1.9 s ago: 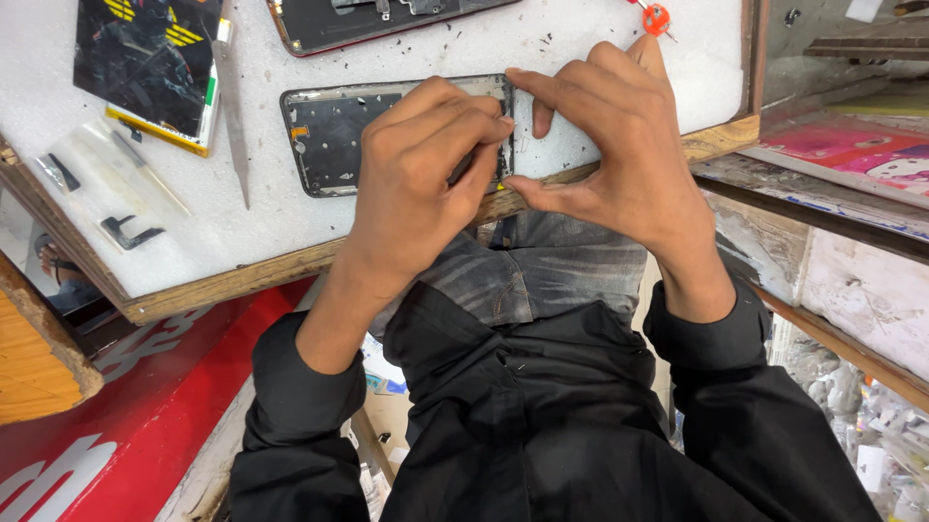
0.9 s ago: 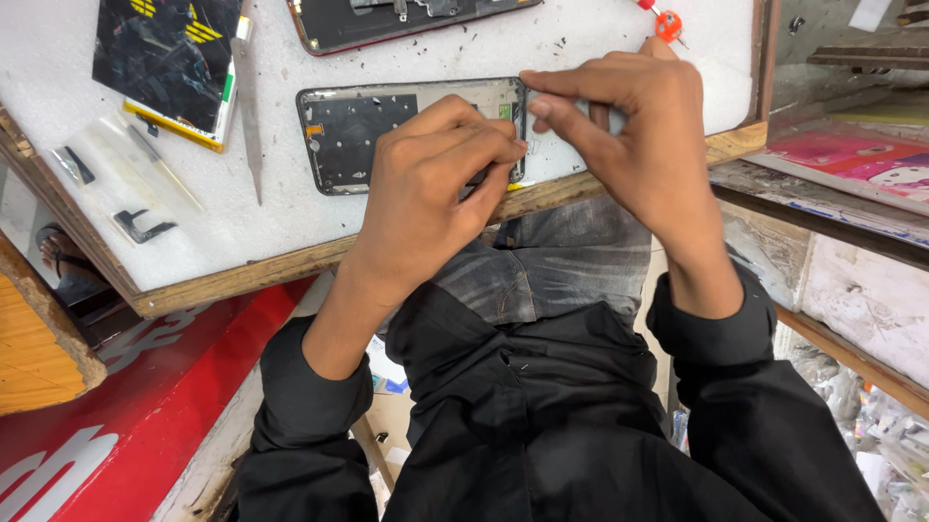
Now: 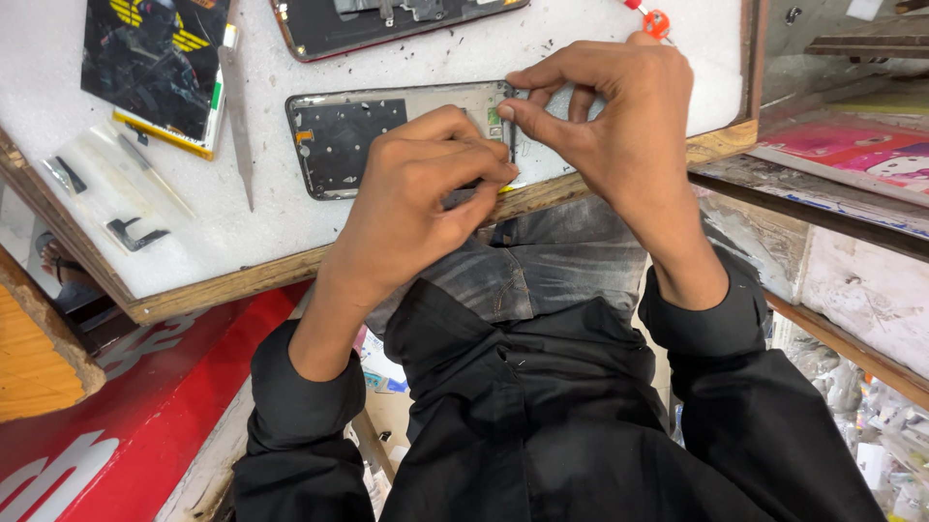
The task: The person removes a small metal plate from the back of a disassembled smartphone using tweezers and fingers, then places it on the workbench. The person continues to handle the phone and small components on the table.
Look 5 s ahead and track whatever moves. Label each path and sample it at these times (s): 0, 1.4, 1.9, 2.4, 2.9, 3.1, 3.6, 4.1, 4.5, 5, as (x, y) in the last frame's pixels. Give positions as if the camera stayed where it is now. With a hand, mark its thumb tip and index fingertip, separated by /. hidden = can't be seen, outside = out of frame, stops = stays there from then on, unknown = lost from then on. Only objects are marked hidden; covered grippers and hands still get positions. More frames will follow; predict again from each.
left hand: (501, 184)/(510, 168) (486, 101)/(480, 85) (491, 99)/(490, 85) (490, 98)/(486, 88) (489, 98)/(490, 91) (487, 102)/(493, 89) (490, 92)/(484, 87) (492, 104)/(497, 88) (498, 113)/(500, 95) (495, 105)/(496, 87)
right hand: (510, 104)/(523, 82) (512, 189)/(506, 90) (511, 186)/(508, 89) (507, 186)/(507, 89) (509, 184)/(506, 100) stops

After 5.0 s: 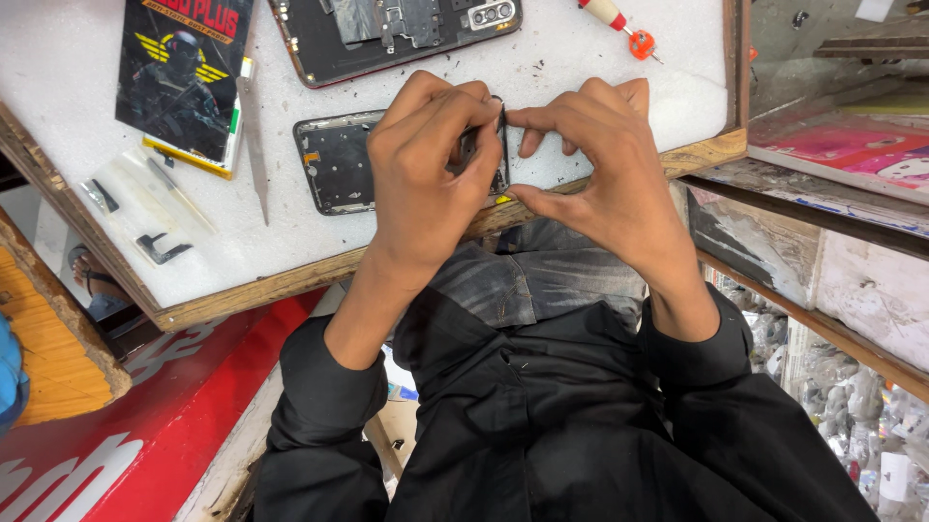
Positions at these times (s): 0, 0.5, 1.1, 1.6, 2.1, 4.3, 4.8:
phone display frame with black and silver back: (401, 157) (401, 157) (401, 157) (401, 157) (392, 162) (564, 141) (594, 154)
small dark metal plate: hidden hidden (493, 107) (461, 102) (196, 282) hidden (230, 307)
left hand: (493, 122)/(492, 106) (495, 123)/(499, 109) (488, 109)/(490, 91) (465, 94)/(458, 74) (221, 253)/(202, 241) unknown
right hand: (511, 198)/(505, 120) (512, 198)/(511, 129) (516, 183)/(516, 132) (548, 109)/(559, 122) (392, 227)/(342, 127) (597, 103)/outside (615, 146)/(594, 67)

